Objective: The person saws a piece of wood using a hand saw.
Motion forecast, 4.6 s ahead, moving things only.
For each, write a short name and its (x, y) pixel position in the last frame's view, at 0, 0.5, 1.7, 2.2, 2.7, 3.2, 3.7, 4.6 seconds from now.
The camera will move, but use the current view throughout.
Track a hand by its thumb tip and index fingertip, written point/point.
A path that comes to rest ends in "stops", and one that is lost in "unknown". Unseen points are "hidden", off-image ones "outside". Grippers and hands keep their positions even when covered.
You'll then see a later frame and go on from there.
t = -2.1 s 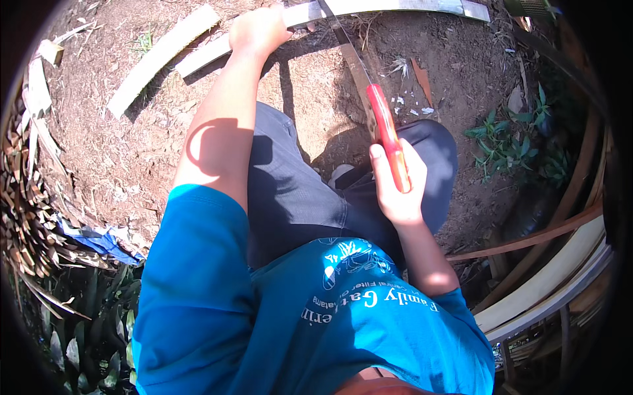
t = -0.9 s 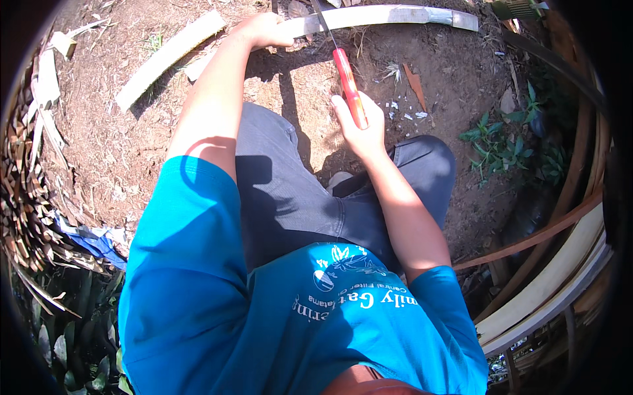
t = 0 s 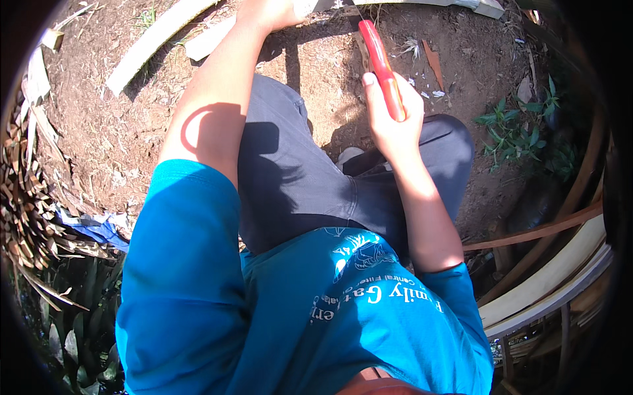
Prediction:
hand saw with red handle: (364, 25) (371, 35) (391, 47) (396, 54) (397, 71) (392, 63) (398, 62) (413, 92)
long pale wooden plank: (331, 3) (341, 6) (349, 4) (354, 7) (357, 12) (365, 10) (359, 8) (360, 12)
left hand: (307, 3)/outside (324, 7)/(324, 1) (313, 9)/outside (308, 17)/(304, 4) (302, 34)/(312, 9) (309, 21)/(303, 3) (302, 23)/(299, 9) (300, 23)/(296, 13)
right hand: (364, 79)/(370, 96) (372, 94)/(377, 109) (383, 105)/(386, 113) (390, 111)/(392, 117) (390, 130)/(393, 139) (389, 120)/(391, 129) (397, 121)/(401, 131) (413, 154)/(421, 167)

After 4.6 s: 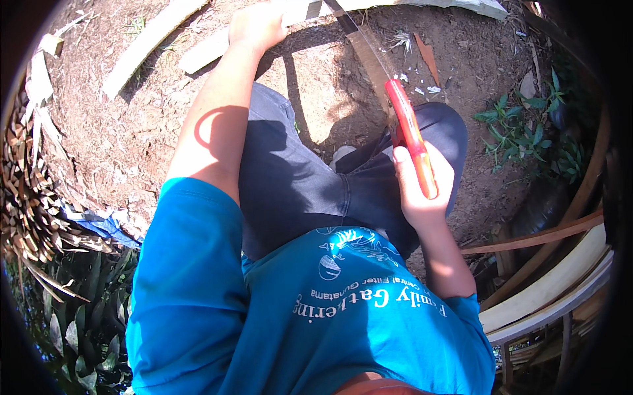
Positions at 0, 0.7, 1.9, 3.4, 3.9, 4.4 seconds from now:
hand saw with red handle: (390, 83) (408, 95) (366, 24) (384, 64) (387, 66) (370, 27)
long pale wooden plank: (340, 4) (333, 7) (317, 11) (320, 15) (301, 21) (215, 43)
left hand: (278, 20)/(274, 11) (282, 14)/(275, 4) (288, 12)/(279, 10) (286, 14)/(281, 13) (283, 11)/(279, 11) (287, 7)/(280, 4)
right hand: (392, 150)/(401, 165) (419, 165)/(425, 180) (382, 79)/(387, 90) (396, 128)/(397, 131) (395, 120)/(396, 129) (383, 80)/(385, 91)

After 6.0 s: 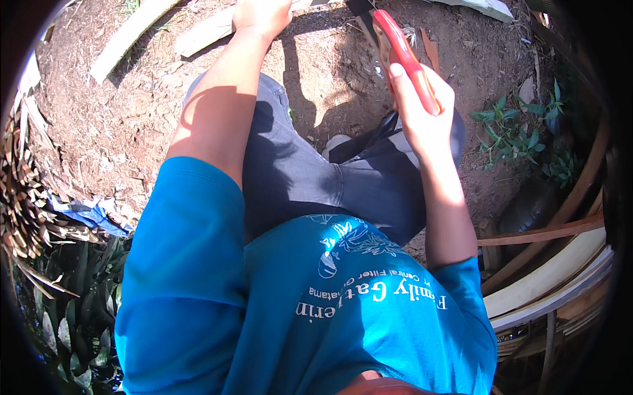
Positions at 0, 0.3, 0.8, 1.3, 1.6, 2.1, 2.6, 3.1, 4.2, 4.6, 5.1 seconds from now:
hand saw with red handle: (379, 20) (402, 56) (381, 17) (385, 18) (397, 41) (388, 18) (379, 12) (375, 7) (371, 14) (383, 23) (372, 12)
long pale wooden plank: (318, 2) outside (204, 22) (201, 31) (204, 30) (210, 25) (199, 28) (197, 26) outside (302, 0) outside
right hand: (390, 77)/(391, 83) (403, 99)/(405, 109) (383, 59)/(384, 71) (390, 61)/(388, 70) (404, 99)/(403, 101) (378, 56)/(379, 60) (368, 35)/(369, 48) (361, 24)/(362, 40) (371, 64)/(370, 72) (373, 46)/(372, 49) (365, 44)/(367, 58)

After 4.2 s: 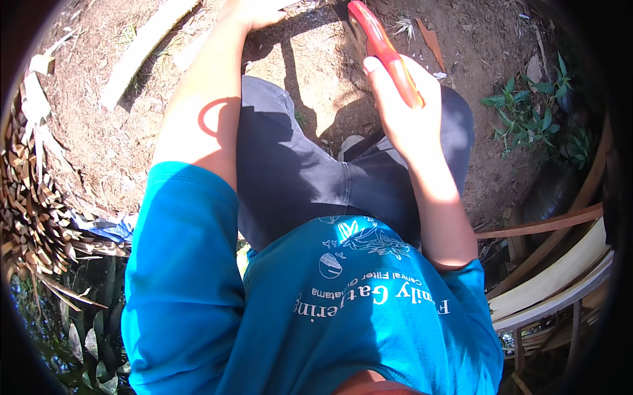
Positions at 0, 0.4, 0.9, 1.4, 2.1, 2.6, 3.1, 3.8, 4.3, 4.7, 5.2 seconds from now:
hand saw with red handle: (358, 13) (374, 20) (360, 10) (350, 4) (373, 6) (362, 5) (323, 32) (367, 17) (372, 26) (367, 16) (378, 37)
long pale wooden plank: (291, 2) (295, 6) (287, 3) outside outside (203, 41) (199, 36) outside outside outside outside
right hand: (366, 65)/(368, 72) (367, 45)/(368, 48) (358, 45)/(364, 58) (361, 56)/(365, 67) (342, 13)/(348, 18) (346, 20)/(353, 40) (340, 108)/(345, 105) (378, 81)/(380, 90) (388, 102)/(386, 108) (376, 85)/(376, 86) (387, 114)/(386, 113)

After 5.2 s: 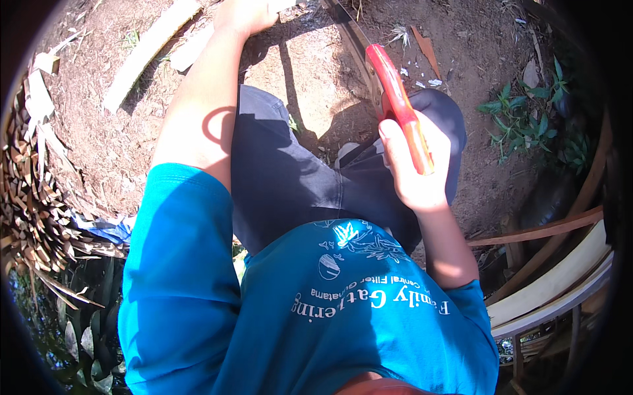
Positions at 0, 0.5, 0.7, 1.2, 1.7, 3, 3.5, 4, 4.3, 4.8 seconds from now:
hand saw with red handle: (372, 50) (350, 9) (343, 11) (346, 22) (366, 54) (358, 60) (358, 66) (343, 2) (345, 6) (374, 74)
long pale wooden plank: (291, 3) (313, 1) (317, 1) (297, 6) (286, 8) (315, 5) (200, 51) (323, 1) (319, 2) (203, 49)
left hand: outside outside/(291, 8) outside/(288, 1) outside outside outside outside (289, 3)/outside outside (286, 3)/(279, 3)
right hand: (378, 125)/(378, 124) (345, 27)/(357, 29) (341, 60)/(356, 78) (351, 79)/(361, 91) (370, 124)/(378, 133) (362, 127)/(374, 140) (364, 137)/(375, 148) (347, 41)/(357, 57) (345, 44)/(356, 60) (375, 140)/(390, 155)

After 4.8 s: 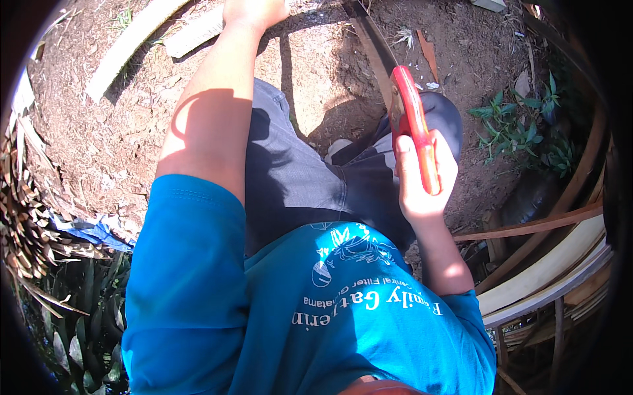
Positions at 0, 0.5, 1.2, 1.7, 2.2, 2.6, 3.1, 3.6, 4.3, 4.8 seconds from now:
hand saw with red handle: (397, 72) (385, 57) (357, 6) (376, 14) (391, 54) (390, 55) (414, 81) (367, 10) (419, 101) (365, 3)
long pale wooden plank: (200, 31) (329, 2) outside (337, 12) (347, 4) (341, 7) (347, 7) (352, 10) (347, 11) (313, 16)
left hand: outside outside outside (297, 12)/(287, 13) (304, 15)/(290, 3) (296, 13)/(283, 1) (303, 19)/(285, 5) (302, 27)/(285, 12) (306, 10)/(293, 12) (296, 19)/(286, 14)
right hand: (393, 138)/(406, 153) (386, 122)/(392, 135) (340, 55)/(346, 63) (374, 86)/(382, 100) (395, 146)/(399, 158) (399, 144)/(400, 162) (422, 162)/(418, 166) (365, 74)/(375, 92) (416, 190)/(417, 202) (355, 45)/(365, 56)

